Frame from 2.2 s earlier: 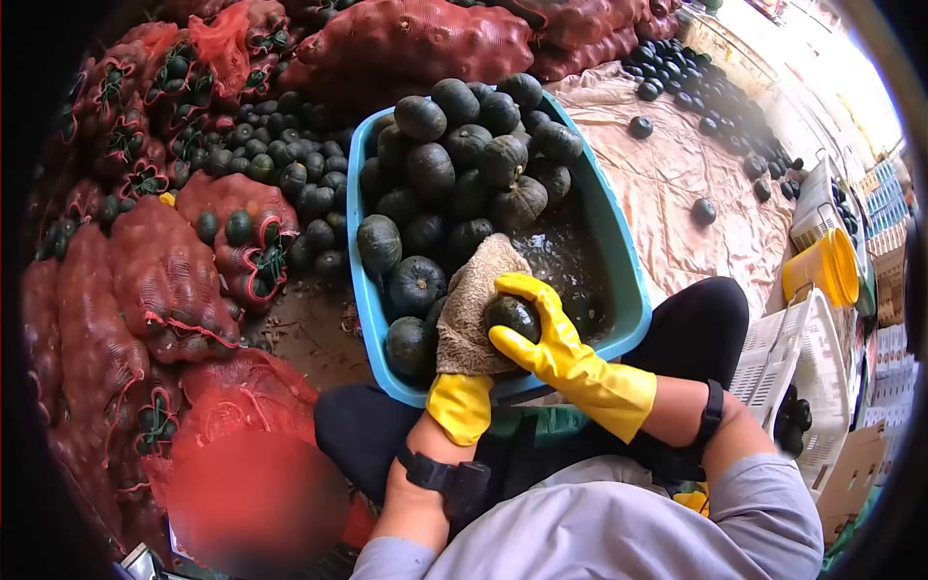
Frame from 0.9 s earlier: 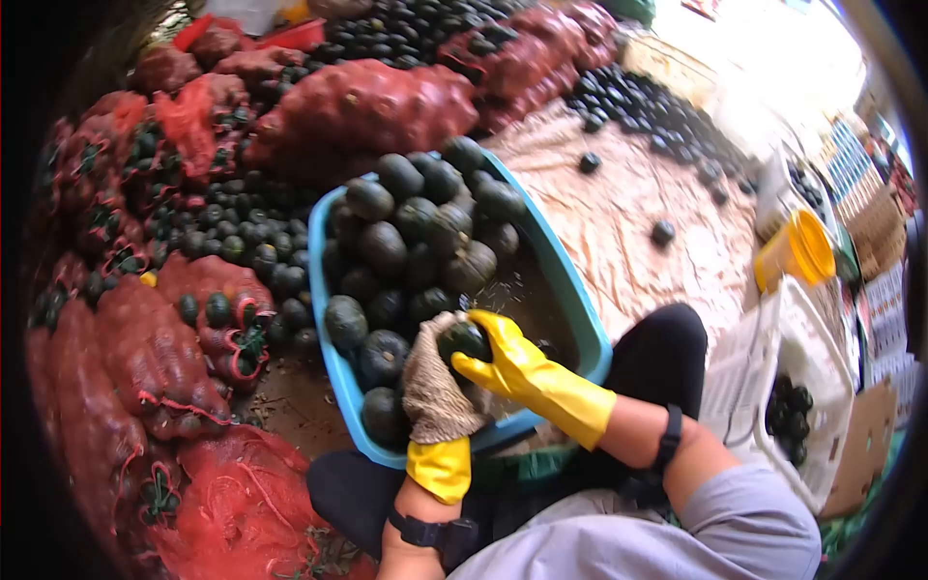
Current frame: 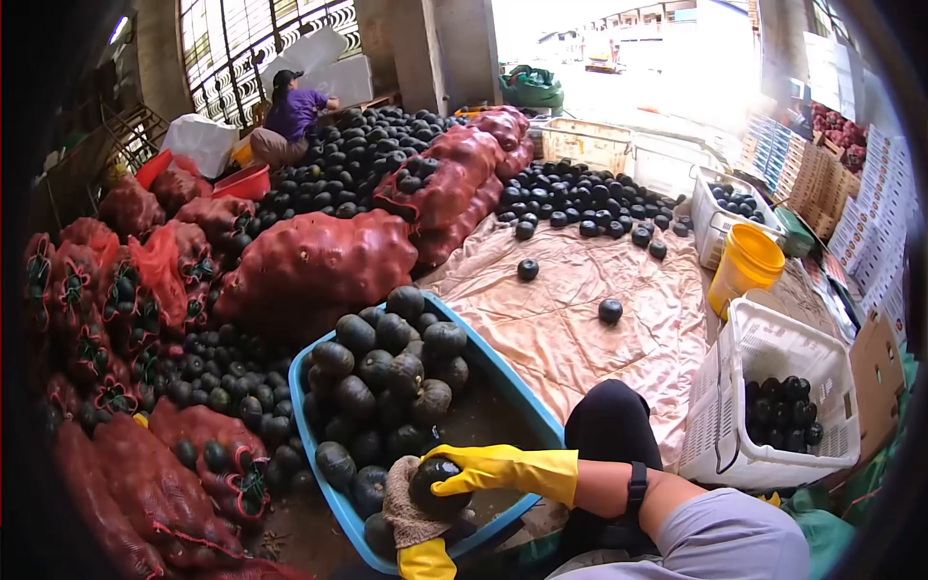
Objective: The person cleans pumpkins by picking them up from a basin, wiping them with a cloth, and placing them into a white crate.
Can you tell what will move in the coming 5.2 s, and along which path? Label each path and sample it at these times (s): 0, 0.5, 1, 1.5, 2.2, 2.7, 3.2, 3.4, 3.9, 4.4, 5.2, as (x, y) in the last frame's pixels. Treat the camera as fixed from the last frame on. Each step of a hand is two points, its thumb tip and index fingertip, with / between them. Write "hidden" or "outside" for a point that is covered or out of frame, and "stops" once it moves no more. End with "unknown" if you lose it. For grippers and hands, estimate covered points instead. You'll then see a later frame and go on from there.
beige wiping cloth: (407, 506) (423, 515) (414, 509) (392, 506) (401, 503) (430, 494) (416, 499) (404, 500) (416, 492) (417, 489) (419, 498)
dark green pumpkin: (438, 486) (436, 469) (435, 474) (413, 485) (428, 485) (445, 474) (439, 484) (447, 478) (539, 260) hidden hidden
dark green pumpkin with orange patch: hidden hidden hidden hidden hidden hidden hidden hidden hidden (469, 469) (434, 464)
left hand: (464, 483)/(439, 458) (419, 474)/(425, 464) (462, 478)/(429, 454) (424, 469)/(413, 450) (390, 465)/(418, 461) (441, 464)/(442, 454) (414, 461)/(435, 457) (398, 460)/(423, 455) (410, 451)/(422, 445) (435, 450)/(429, 447) (461, 470)/(424, 436)
right hand: (432, 488)/(423, 459) (419, 472)/(416, 444) (433, 498)/(415, 450) (423, 494)/(407, 447) (462, 444)/(425, 453) (458, 449)/(454, 444) (466, 443)/(440, 457) (469, 433)/(436, 454) (485, 473)/(474, 450) (461, 483)/(445, 459) (431, 466)/(419, 442)

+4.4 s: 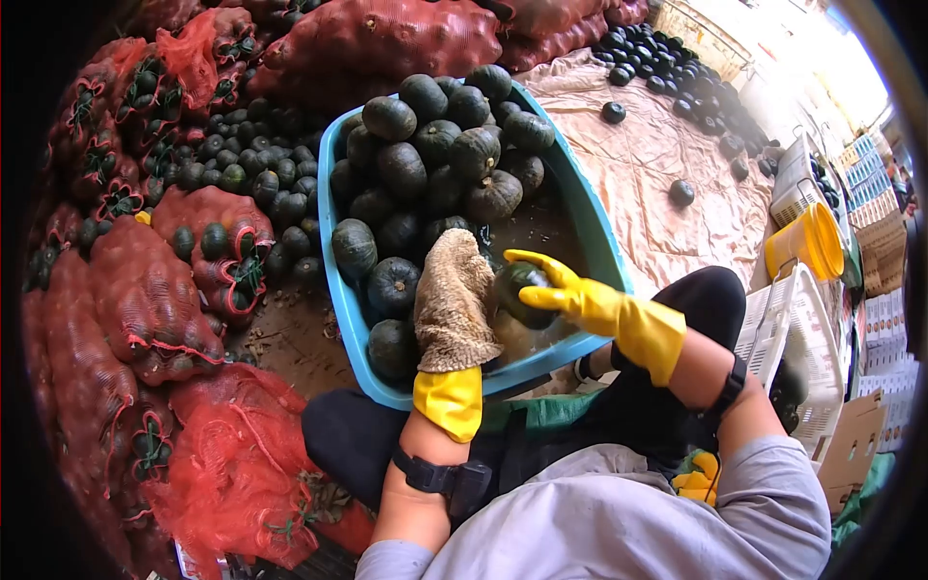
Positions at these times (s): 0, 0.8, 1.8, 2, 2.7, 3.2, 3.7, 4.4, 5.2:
beige wiping cloth: (454, 302) (459, 314) (431, 318) (428, 324) (436, 317) (447, 313) (450, 308) (479, 319) (425, 315)
dark green pumpkin with orange patch: (526, 293) (493, 272) (484, 288) (480, 293) (486, 291) (644, 110) hidden hidden hidden
dark green pumpkin: hidden hidden hidden hidden hidden (545, 299) (532, 281) (503, 230) (479, 290)
left hand: (493, 256)/(485, 250) (521, 290)/(490, 233) (497, 292)/(459, 248) (490, 326)/(441, 256) (511, 301)/(469, 242) (476, 272)/(479, 265) (487, 304)/(484, 272) (522, 283)/(507, 244) (502, 291)/(470, 243)
right hand: (515, 308)/(498, 271) (492, 273)/(483, 238) (484, 302)/(484, 246) (486, 283)/(479, 259) (496, 282)/(487, 253) (636, 151)/(616, 134) (517, 306)/(511, 269) (481, 260)/(499, 212) (478, 296)/(463, 249)

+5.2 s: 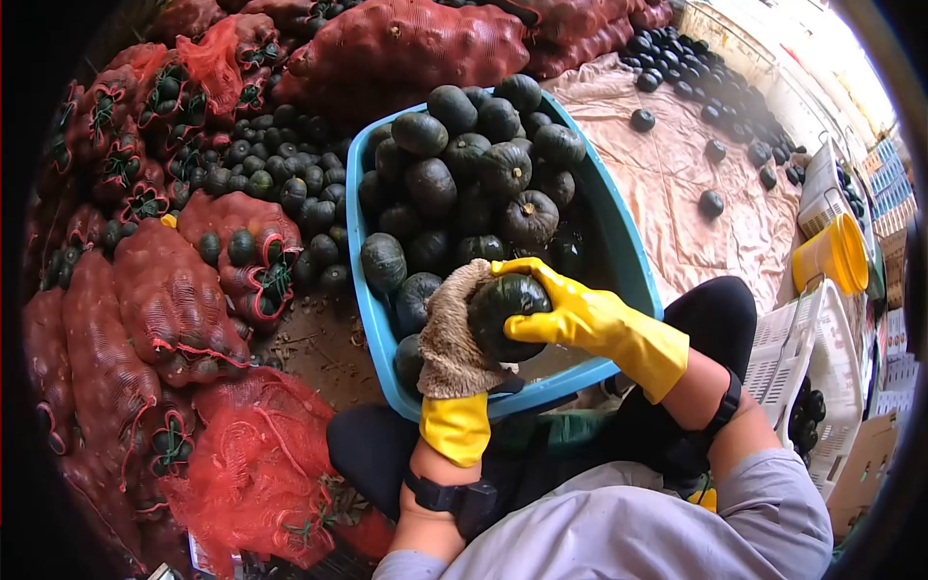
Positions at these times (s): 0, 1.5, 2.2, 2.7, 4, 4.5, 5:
beige wiping cloth: (454, 336) (505, 343) (520, 342) (510, 354) (488, 345) (483, 332) (478, 332)
dark green pumpkin: (509, 316) (703, 112) hidden hidden hidden hidden hidden
dark green pumpkin: hidden hidden (554, 282) (530, 313) (514, 303) (553, 310) (703, 211)
left hand: (532, 315)/(500, 265) (521, 326)/(531, 312) (553, 301)/(544, 263) (560, 308)/(569, 284) (531, 302)/(507, 276) (504, 287)/(508, 278) (513, 323)/(507, 309)
right hand: (507, 321)/(493, 271) (567, 343)/(570, 309) (523, 277)/(533, 260) (512, 308)/(505, 280) (508, 313)/(513, 270) (557, 352)/(546, 329) (728, 205)/(707, 188)

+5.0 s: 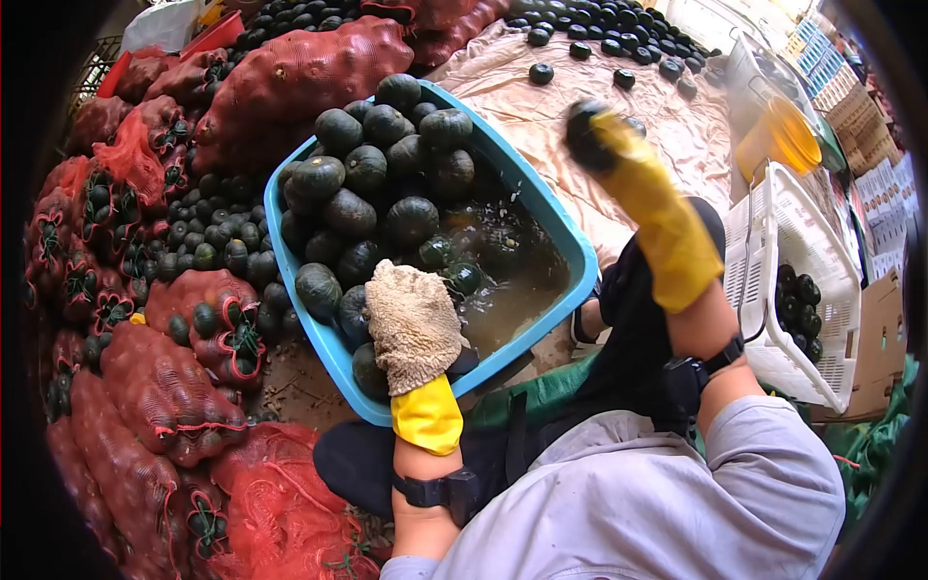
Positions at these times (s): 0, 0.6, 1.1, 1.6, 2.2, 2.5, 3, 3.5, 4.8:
beige wiping cloth: (412, 325) (421, 319) (433, 341) (429, 337) (392, 331) (408, 328) (399, 333) (400, 333) (421, 321)
dark green pumpkin with yellow patch: hidden hidden (427, 258) (434, 265) (428, 307) (432, 291) (434, 305) (433, 300) (463, 280)
left hand: (442, 305)/(432, 295) (454, 291)/(446, 277) (463, 289)/(433, 263) (462, 286)/(441, 254) (418, 268)/(428, 250) (423, 269)/(420, 253) (465, 315)/(415, 269) (420, 279)/(417, 267) (456, 289)/(442, 247)
right hand: (614, 119)/(590, 112) (480, 275)/(469, 248) (414, 258)/(421, 229) (409, 277)/(409, 254) (424, 322)/(414, 277) (431, 318)/(422, 266) (429, 316)/(422, 270) (433, 299)/(424, 268) (461, 296)/(452, 247)

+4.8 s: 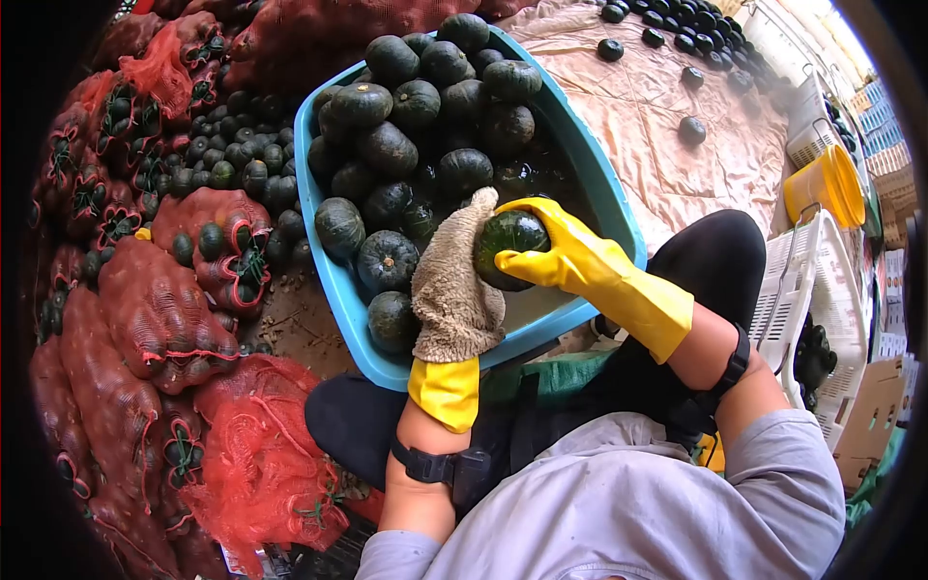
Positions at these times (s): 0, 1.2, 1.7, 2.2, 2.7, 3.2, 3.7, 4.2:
beige wiping cloth: (455, 286) (444, 276) (449, 274) (451, 274) (463, 284) (443, 300) (439, 296) (439, 286)
dark green pumpkin with yellow patch: (510, 249) (784, 127) hidden hidden hidden hidden hidden hidden
dark green pumpkin: hidden hidden (522, 209) (510, 225) (490, 198) (471, 264) (468, 244) (477, 243)
left hand: (499, 257)/(495, 208) (482, 264)/(476, 244) (466, 242)/(460, 225) (439, 207)/(458, 201) (504, 237)/(472, 202) (513, 277)/(477, 221) (479, 254)/(434, 223) (482, 245)/(454, 219)
right hand: (505, 266)/(504, 209) (787, 145)/(777, 116) (537, 244)/(509, 214) (502, 251)/(496, 211) (466, 221)/(481, 184) (473, 227)/(459, 195) (464, 233)/(458, 217) (471, 263)/(471, 209)

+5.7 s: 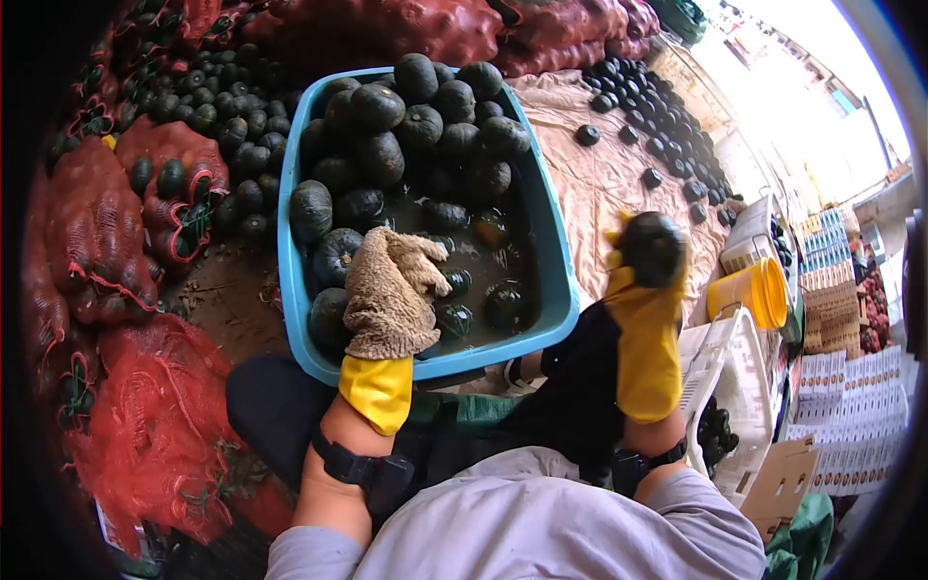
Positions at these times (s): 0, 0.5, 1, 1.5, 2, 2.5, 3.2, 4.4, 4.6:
beige wiping cloth: (393, 291) (401, 293) (401, 284) (385, 287) (394, 291) (379, 287) (398, 286) (401, 274) (438, 310)
dark green pumpkin with pale scar: (505, 303) (496, 304) (475, 267) (430, 293) (448, 270) (432, 274) (445, 247) (459, 277) (479, 225)
left hand: (429, 256)/(430, 252) (429, 295)/(434, 258) (435, 281)/(437, 245) (463, 270)/(441, 233) (450, 294)/(451, 227) (463, 291)/(443, 239) (448, 250)/(427, 211) (445, 254)/(444, 222) (478, 271)/(461, 245)
right hand: (691, 246)/(634, 226) (494, 327)/(499, 278) (470, 294)/(471, 245) (419, 286)/(437, 235) (437, 270)/(443, 233) (430, 283)/(425, 235) (442, 267)/(446, 217) (445, 300)/(453, 241) (446, 236)/(465, 209)

